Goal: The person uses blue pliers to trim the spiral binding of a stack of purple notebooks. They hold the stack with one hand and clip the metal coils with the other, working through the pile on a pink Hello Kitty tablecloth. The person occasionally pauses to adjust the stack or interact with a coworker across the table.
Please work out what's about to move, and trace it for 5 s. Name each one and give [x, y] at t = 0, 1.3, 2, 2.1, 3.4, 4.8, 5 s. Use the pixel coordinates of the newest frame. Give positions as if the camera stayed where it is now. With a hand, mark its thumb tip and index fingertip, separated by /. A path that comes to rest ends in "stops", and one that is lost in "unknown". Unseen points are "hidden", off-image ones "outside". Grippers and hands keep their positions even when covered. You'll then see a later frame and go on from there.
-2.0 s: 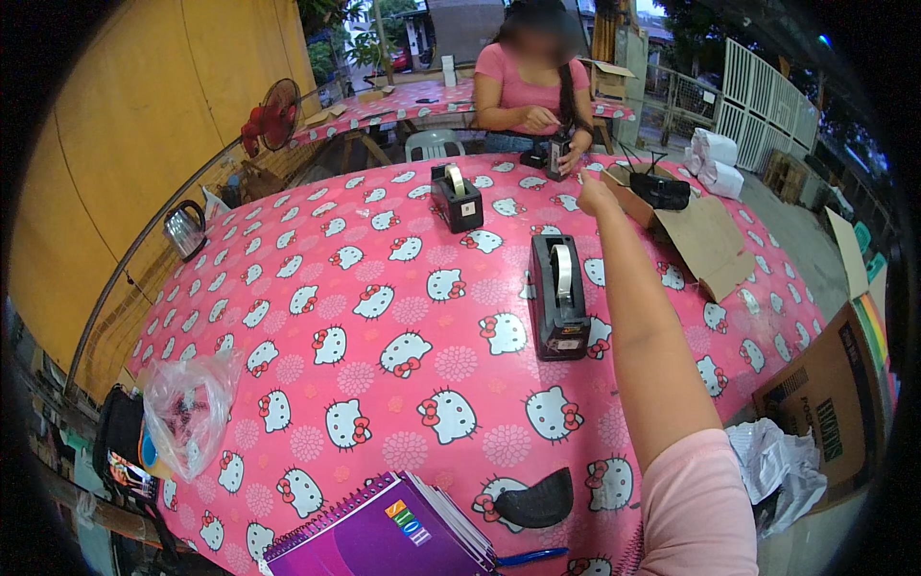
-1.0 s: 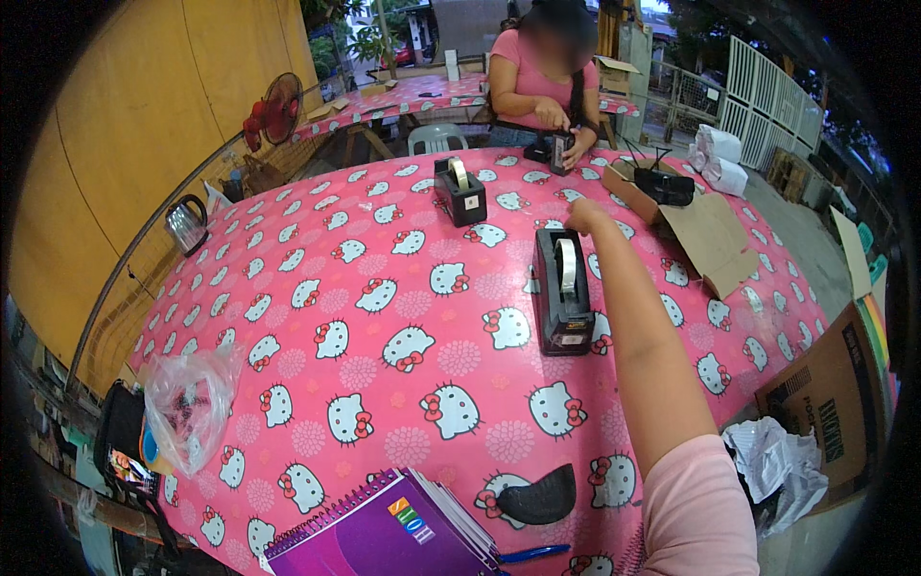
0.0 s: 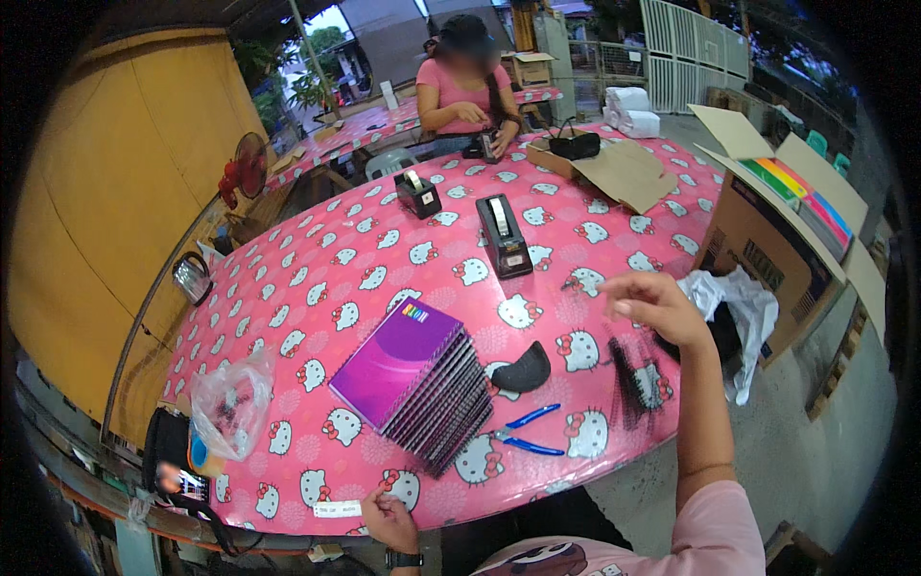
right hand: [614, 308]/[598, 291] [592, 396]/[588, 387] [581, 405]/[575, 396] stops

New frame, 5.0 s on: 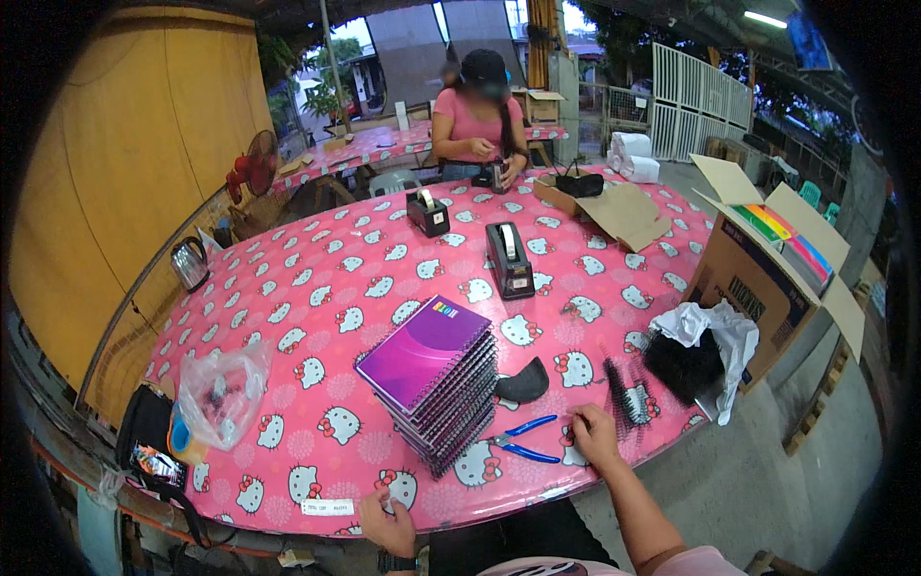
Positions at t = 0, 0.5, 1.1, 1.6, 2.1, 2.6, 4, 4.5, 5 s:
right hand: [576, 420]/[570, 413] [567, 342]/[568, 321] [529, 259]/[539, 242] [537, 282]/[541, 281] [533, 286]/[538, 285] [538, 296]/[542, 294] [536, 312]/[538, 304] stops

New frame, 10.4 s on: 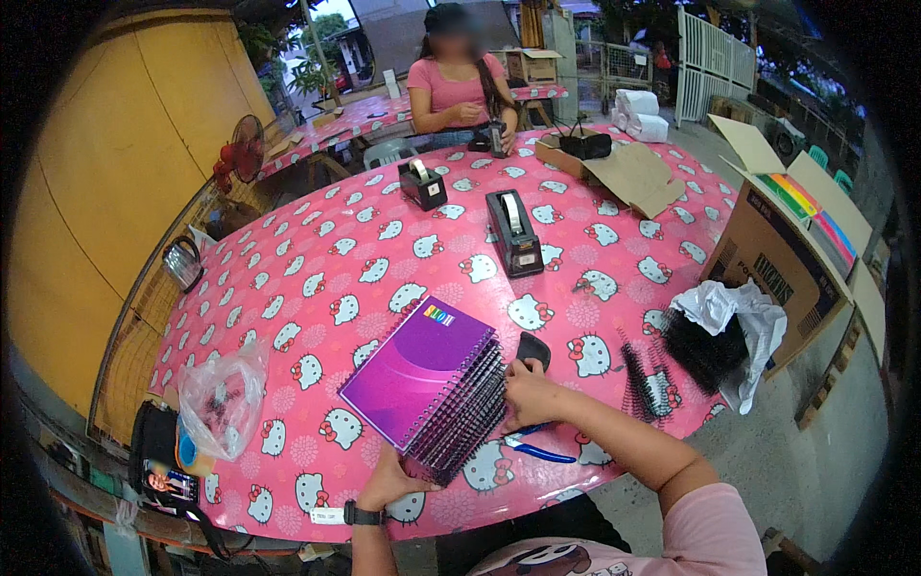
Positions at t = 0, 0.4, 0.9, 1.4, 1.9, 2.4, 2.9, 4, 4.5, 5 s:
blue-handled pliers: [534, 442] [534, 442] [534, 442] [534, 442] [534, 442] [534, 442] [534, 442] [532, 441] [545, 457] [484, 473]
left hand: [438, 489]/[415, 428] [431, 470]/[414, 432] [418, 457]/[408, 430] [411, 453]/[406, 428] [406, 447]/[401, 427] [378, 401]/[382, 400] [388, 385]/[389, 380] [407, 458]/[381, 411] [390, 393]/[325, 341] [434, 459]/[416, 445]
right hand: [509, 428]/[505, 399] [502, 427]/[500, 396] [543, 411]/[534, 386] [564, 432]/[558, 416] [572, 421]/[568, 407] [574, 409]/[570, 400] [596, 437]/[592, 425] [548, 450]/[552, 410] [547, 451]/[539, 450] [490, 479]/[492, 447]

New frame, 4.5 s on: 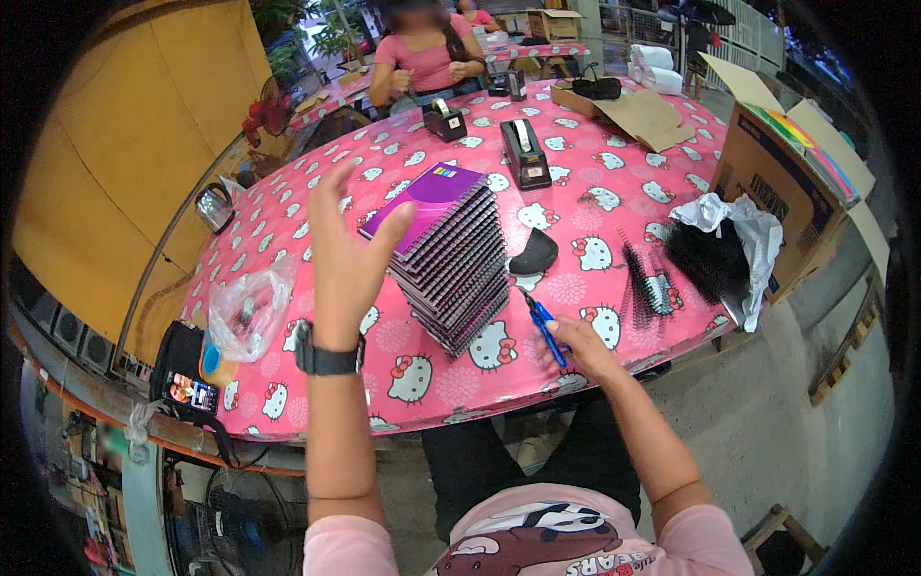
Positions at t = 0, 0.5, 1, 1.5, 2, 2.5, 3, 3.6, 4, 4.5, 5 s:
blue-handled pliers: [544, 328] [483, 331] [470, 329] [471, 332] [481, 331] [474, 336] [480, 335] [483, 342] [477, 346] stops
left hand: [399, 221]/[351, 184] [439, 329]/[424, 316] [438, 331]/[426, 318] [440, 336]/[428, 323] [442, 339]/[428, 326] [438, 339]/[425, 326] [410, 333]/[419, 324] [423, 328]/[432, 334] [413, 322]/[433, 336] [405, 325]/[431, 333] [401, 327]/[429, 339]
right hand: [548, 330]/[541, 335] [492, 351]/[494, 318] [483, 349]/[483, 316] [487, 351]/[486, 317] [498, 349]/[497, 320] [487, 355]/[486, 325] [493, 353]/[495, 324] [490, 359]/[495, 330] [487, 363]/[493, 341] stops

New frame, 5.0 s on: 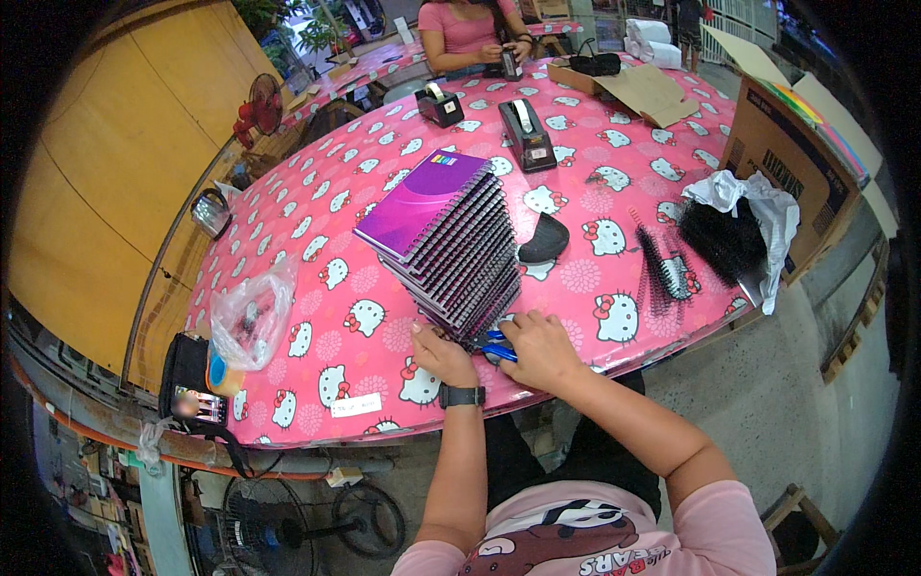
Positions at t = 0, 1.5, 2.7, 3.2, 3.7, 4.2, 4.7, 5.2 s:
blue-handled pliers: [494, 346] [562, 315] [512, 351] [510, 353] stops
left hand: [411, 325]/[441, 336] [380, 334]/[377, 326] [465, 358]/[454, 347] [466, 357]/[451, 348] [466, 357]/[453, 349] stops
right hand: [505, 361]/[510, 331] [549, 332]/[545, 309] [535, 366]/[530, 335] stops

